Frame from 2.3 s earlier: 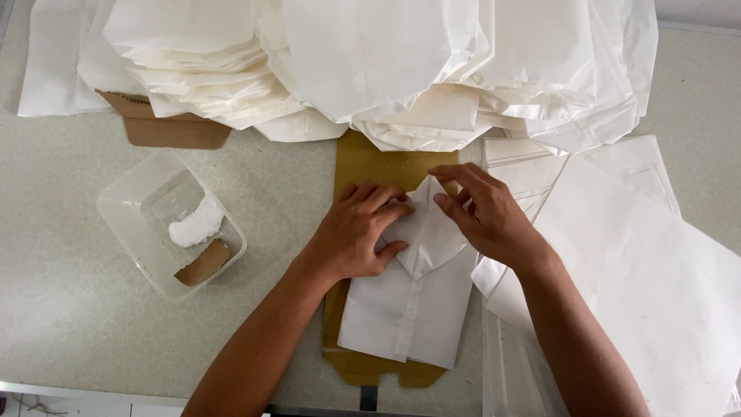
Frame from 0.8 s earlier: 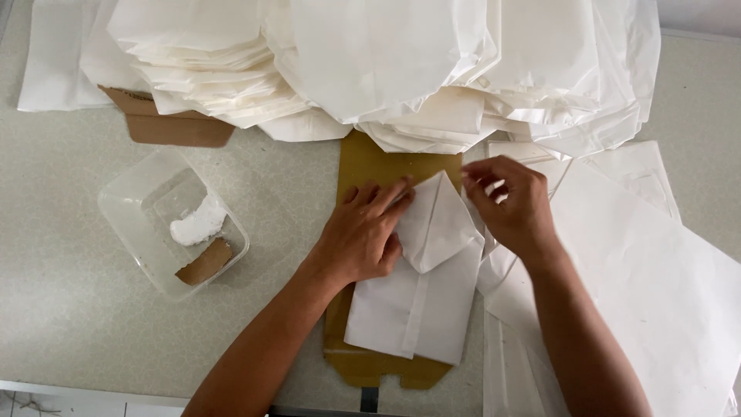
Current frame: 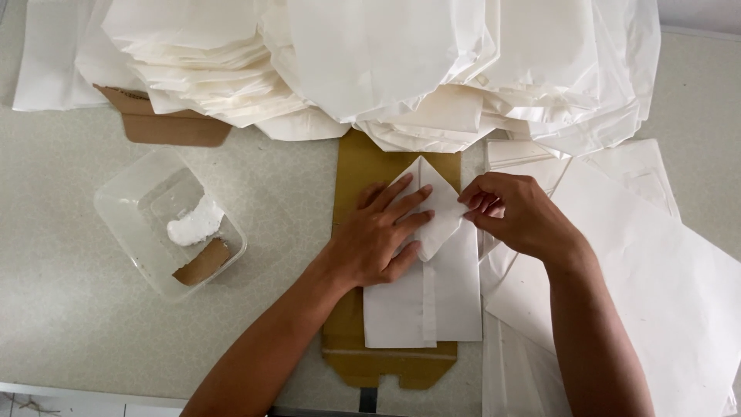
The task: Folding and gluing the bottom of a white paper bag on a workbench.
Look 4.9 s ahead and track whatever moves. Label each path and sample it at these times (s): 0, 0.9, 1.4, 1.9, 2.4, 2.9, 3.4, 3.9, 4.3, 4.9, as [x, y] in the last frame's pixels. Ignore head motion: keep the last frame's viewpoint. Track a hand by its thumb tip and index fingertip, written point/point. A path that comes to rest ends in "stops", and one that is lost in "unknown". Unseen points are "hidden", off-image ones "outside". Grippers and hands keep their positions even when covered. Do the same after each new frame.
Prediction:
white paper bag: [421, 261] [420, 256] [409, 252] [403, 250] [403, 251] [422, 254] [421, 257] [418, 256] [438, 250] [433, 251]
small brown cardboard glue spreader: [203, 262] [203, 262] [203, 262] [203, 262] [203, 262] [203, 262] [203, 262] [203, 262] [203, 262] [262, 252]
clear plastic tub of white glue: [171, 225] [171, 225] [171, 225] [171, 225] [171, 225] [171, 225] [171, 225] [171, 225] [171, 225] [267, 198]
left hand: [416, 245]/[431, 219] [423, 240]/[424, 214] [434, 270]/[438, 211] [416, 221]/[408, 229] [419, 227]/[409, 238] [397, 223]/[405, 193] [416, 252]/[414, 183] [427, 249]/[420, 185] [441, 250]/[432, 178] [432, 252]/[429, 189]
right hand: [471, 221]/[465, 202] [466, 211]/[472, 209] [463, 215]/[460, 207] [460, 211]/[457, 203] [458, 208]/[456, 206] [463, 217]/[452, 211] [431, 246]/[437, 207] [438, 260]/[433, 193] [245, 277]/[234, 271] [283, 258]/[283, 268]

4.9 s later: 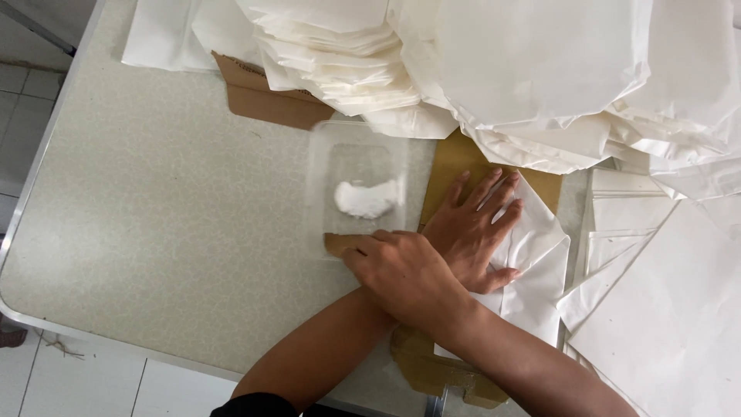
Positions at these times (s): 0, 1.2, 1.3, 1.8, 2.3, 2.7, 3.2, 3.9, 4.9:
white paper bag: [515, 272] [489, 283] [487, 284] [486, 282] [485, 283] [484, 281] [492, 279] [490, 278] [484, 282]
small brown cardboard glue spreader: [345, 244] [501, 214] [516, 224] [511, 271] [506, 272] [494, 297] [391, 232] [348, 240] [348, 240]
left hand: [514, 273]/[519, 208] [494, 259]/[494, 224] [492, 248]/[490, 220] [485, 232]/[504, 206] [484, 233]/[503, 205] [483, 234]/[502, 205] [490, 235]/[511, 205] [478, 226]/[475, 217] [474, 220]/[488, 206]
right hand: [368, 254]/[365, 264] [492, 234]/[505, 218] [519, 236]/[519, 232] [525, 266]/[511, 271] [523, 278]/[507, 276] [510, 295]/[500, 296] [435, 243]/[421, 239] [517, 212]/[519, 190] [530, 223]/[530, 210]

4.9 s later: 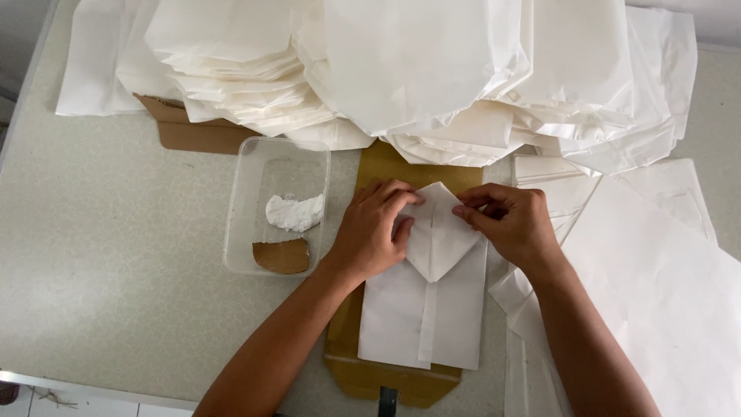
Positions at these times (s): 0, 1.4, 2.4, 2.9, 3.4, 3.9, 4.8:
left hand: [407, 219]/[417, 204] [404, 223]/[428, 197] [410, 228]/[425, 227] [408, 231]/[432, 219] [404, 229]/[432, 213] [404, 227]/[425, 216] [405, 230]/[426, 216]
right hand: [463, 215]/[461, 202] [457, 204]/[455, 194] [456, 218]/[445, 220] [463, 206]/[450, 203] [454, 205]/[453, 200] [462, 204]/[451, 207] [460, 212]/[449, 210]

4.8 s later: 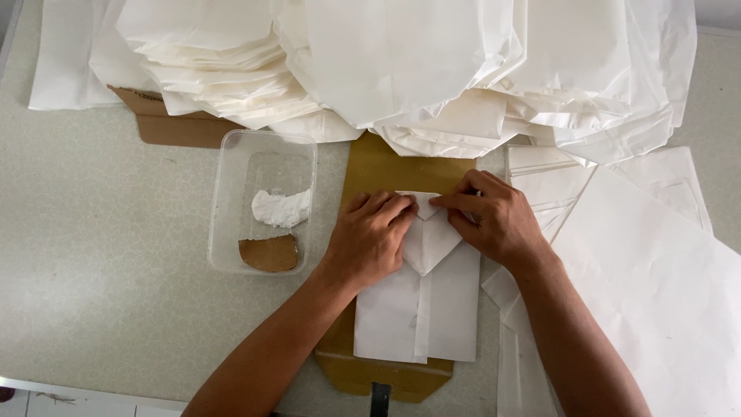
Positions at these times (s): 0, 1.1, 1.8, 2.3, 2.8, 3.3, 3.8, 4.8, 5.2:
left hand: [397, 224]/[418, 211] [399, 226]/[415, 215] [400, 235]/[410, 236] [408, 249]/[402, 250] [412, 241]/[399, 241] [400, 230]/[410, 223] stops
right hand: [453, 206]/[442, 204] [460, 199]/[448, 201] [443, 264]/[435, 231] [439, 243]/[434, 233] [440, 228]/[445, 231] [440, 226]/[438, 225] [438, 226]/[432, 218] [452, 242]/[452, 223] [452, 240]/[467, 230]

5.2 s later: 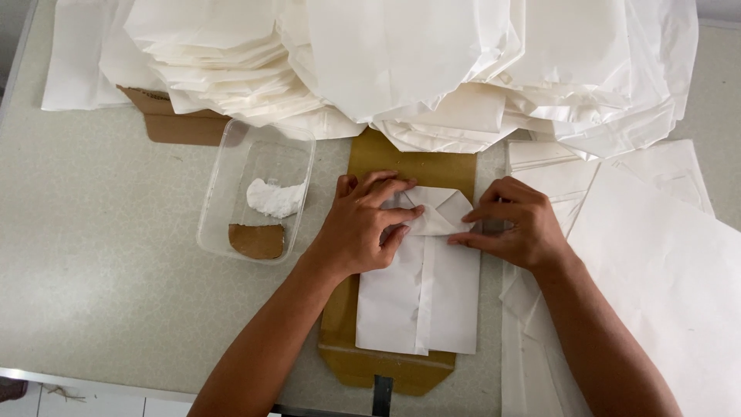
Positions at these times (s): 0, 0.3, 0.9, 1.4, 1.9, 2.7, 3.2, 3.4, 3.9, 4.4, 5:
white paper bag: [419, 270] [419, 270] [419, 270] [417, 270] [427, 275] [437, 283] [435, 291] [436, 289] [423, 275] [425, 276] [435, 277]
left hand: [404, 229]/[417, 219] [404, 229]/[416, 219] [397, 230]/[421, 221] [385, 243]/[417, 196] [409, 222]/[410, 216] [405, 220]/[403, 191] [413, 220]/[414, 214] [410, 215]/[415, 210] [430, 181]/[405, 201] [422, 200]/[406, 210] [430, 208]/[413, 211]
right hand: [453, 235]/[468, 225] [453, 233]/[477, 226] [434, 243]/[434, 224] [437, 235]/[433, 212] [448, 219]/[441, 213] [452, 208]/[445, 191] [446, 213]/[443, 199] [444, 208]/[449, 210] [433, 193]/[451, 208] [436, 191]/[455, 209] [446, 186]/[463, 212]

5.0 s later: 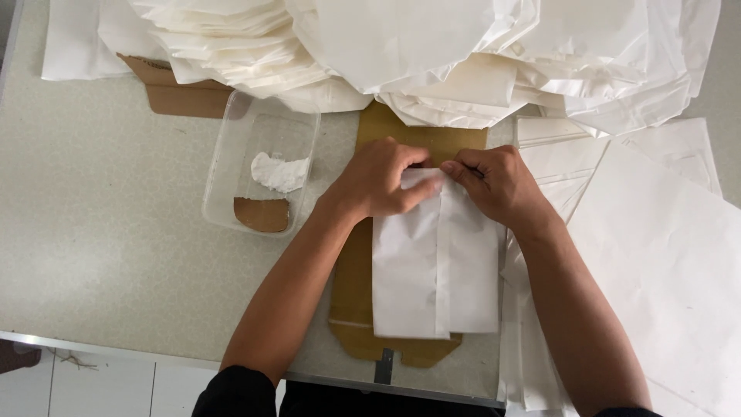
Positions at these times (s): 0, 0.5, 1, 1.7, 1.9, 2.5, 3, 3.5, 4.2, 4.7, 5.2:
white paper bag: [437, 253] [444, 242] [450, 254] [438, 229] [438, 210] [435, 194] [456, 28] outside outside stops
flat white paper sheet: [665, 278] [665, 278] [665, 278] [665, 278] [665, 278] [665, 278] [665, 278] [665, 278] [665, 278] [693, 298] [590, 297]
left hand: [432, 184]/[415, 187] [432, 200]/[419, 187] [444, 205]/[407, 195] [418, 141]/[403, 171] [386, 96]/[360, 149] [373, 178]/[346, 182] [365, 136]/[361, 91] [373, 33]/[330, 0] [543, 281]/[550, 245] [558, 295]/[553, 238] [464, 233]/[441, 182]
right hand: [450, 163]/[466, 188] [452, 191]/[458, 176] [461, 165]/[466, 178] [453, 207]/[460, 155] [467, 211]/[469, 161] [500, 205]/[501, 171] [462, 186]/[492, 108] [489, 28]/outside [546, 257]/[580, 221] [574, 248]/[583, 224] [458, 296]/[443, 271]

